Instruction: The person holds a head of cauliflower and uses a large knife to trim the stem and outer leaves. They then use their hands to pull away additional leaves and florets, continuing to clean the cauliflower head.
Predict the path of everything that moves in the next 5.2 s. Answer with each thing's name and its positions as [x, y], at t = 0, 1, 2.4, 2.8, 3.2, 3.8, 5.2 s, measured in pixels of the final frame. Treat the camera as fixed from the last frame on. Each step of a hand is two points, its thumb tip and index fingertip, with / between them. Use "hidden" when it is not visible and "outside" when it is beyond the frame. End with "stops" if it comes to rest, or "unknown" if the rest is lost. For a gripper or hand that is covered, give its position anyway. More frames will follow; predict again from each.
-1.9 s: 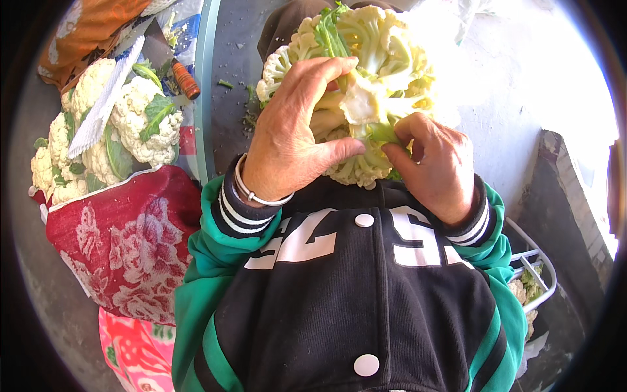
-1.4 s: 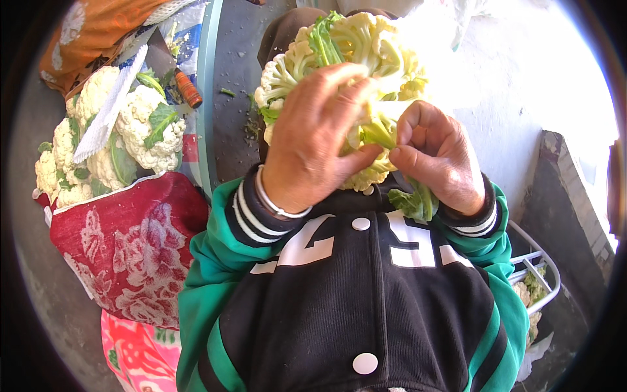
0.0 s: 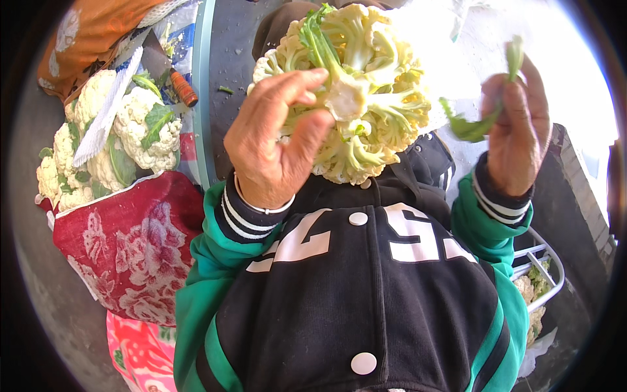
cauliflower head with trimmed stem: [343, 94] [338, 93] [341, 93] [342, 93] [337, 98] [348, 96] [345, 108]
thin green cauliflower leaf: hidden [286, 106] hidden hidden [240, 118] [234, 125] hidden
left hand: [338, 115]/[317, 72] [212, 117]/[202, 96] [340, 113]/[319, 109] [329, 101]/[311, 106] [199, 81]/[224, 102] [144, 105]/[182, 111] [338, 127]/[285, 55]
right hand: [516, 86]/[503, 48] [415, 62]/[409, 53] [352, 132]/[333, 72] [351, 126]/[337, 73] [356, 130]/[338, 74] [376, 115]/[377, 79] [348, 100]/[269, 74]

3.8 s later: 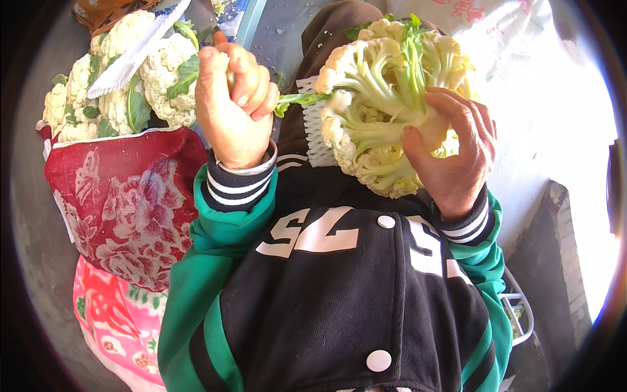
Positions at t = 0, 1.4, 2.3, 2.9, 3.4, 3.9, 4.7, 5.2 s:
cauliflower head with trimmed stem: [396, 106] [396, 117] [396, 120] [395, 120] [392, 122] [397, 122] [378, 124] [385, 103]
left hand: [191, 51]/[232, 69] [383, 132]/[351, 49] [388, 130]/[368, 96] [387, 115]/[379, 102] [377, 96]/[382, 100] [355, 103]/[360, 107] [359, 113]/[343, 45] [342, 86]/[327, 56]
right hand: [415, 130]/[429, 99] [399, 110]/[337, 62] [415, 94]/[389, 49] [412, 90]/[382, 50] [407, 89]/[379, 50] [419, 91]/[401, 50] [364, 88]/[344, 56] [424, 111]/[437, 79]

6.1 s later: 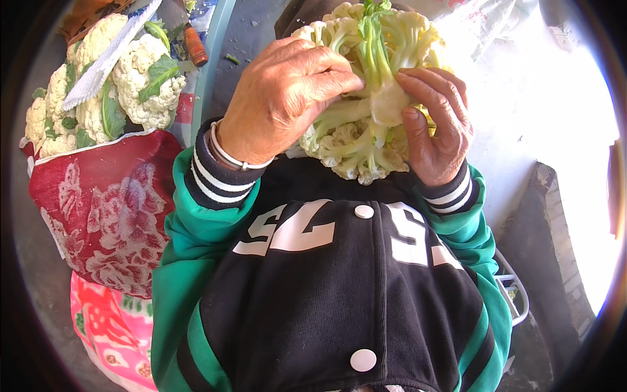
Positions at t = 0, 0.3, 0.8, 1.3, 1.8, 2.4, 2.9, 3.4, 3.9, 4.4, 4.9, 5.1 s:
left hand: [331, 94]/[352, 83] [340, 96]/[354, 86] [343, 95]/[352, 84] [351, 82]/[348, 76] [325, 43]/[314, 42] [258, 70]/[246, 61] [340, 84]/[347, 75] [357, 67]/[350, 68] [350, 60]/[344, 63] [282, 33]/[269, 38] [235, 55]/[231, 51] [334, 69]/[326, 58]

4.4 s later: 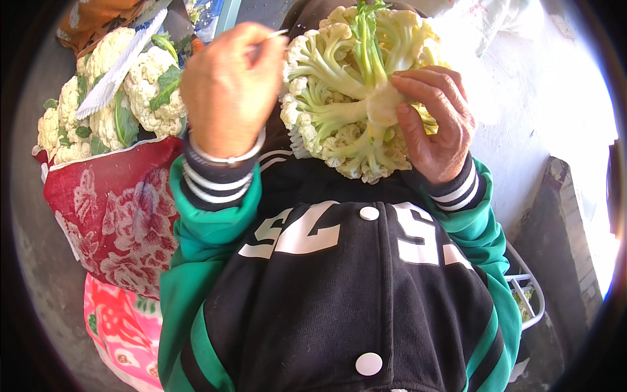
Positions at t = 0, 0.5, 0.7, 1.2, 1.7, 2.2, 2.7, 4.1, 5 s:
left hand: [280, 39]/[268, 44] [238, 62]/[234, 59] [332, 70]/[323, 60] [348, 68]/[335, 67] [323, 71]/[306, 71] [360, 134]/[340, 90] [381, 135]/[379, 114] [373, 128]/[375, 117] [379, 104]/[362, 99]
right hand: [399, 103]/[397, 81] [398, 105]/[396, 81] [399, 104]/[397, 80] [396, 106]/[395, 82] [399, 104]/[394, 79] [414, 111]/[391, 70] [418, 110]/[394, 67] [407, 96]/[391, 68] [395, 103]/[390, 64]

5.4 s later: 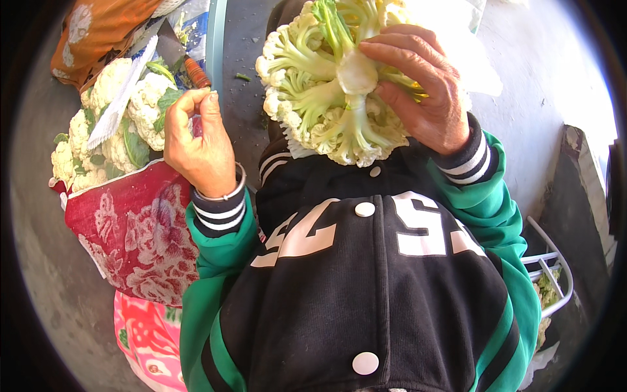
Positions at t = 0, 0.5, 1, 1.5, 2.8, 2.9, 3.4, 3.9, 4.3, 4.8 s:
left hand: [212, 96]/[203, 94] [356, 122]/[350, 98] [361, 96]/[346, 94] [355, 92]/[340, 90] [195, 104]/[202, 88] [247, 89]/[250, 80] [325, 116]/[330, 105] [326, 118]/[331, 112] [329, 111]/[333, 106] [226, 103]/[227, 93]

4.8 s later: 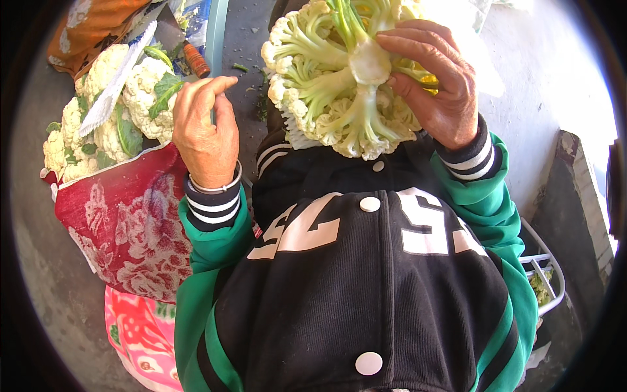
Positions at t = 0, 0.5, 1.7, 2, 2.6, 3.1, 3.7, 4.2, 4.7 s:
left hand: [227, 89]/[229, 79] [344, 99]/[352, 89] [218, 90]/[219, 84] [342, 109]/[318, 70] [366, 137]/[367, 75] [365, 136]/[370, 79] [370, 133]/[364, 74] [370, 136]/[362, 75] [367, 132]/[356, 73]
right hand: [393, 72]/[380, 39] [387, 76]/[380, 39] [399, 119]/[396, 113] [385, 126]/[376, 129] [372, 116]/[374, 129] [372, 120]/[372, 125] [489, 126]/[485, 118] [411, 147]/[404, 135] [409, 141]/[413, 137]

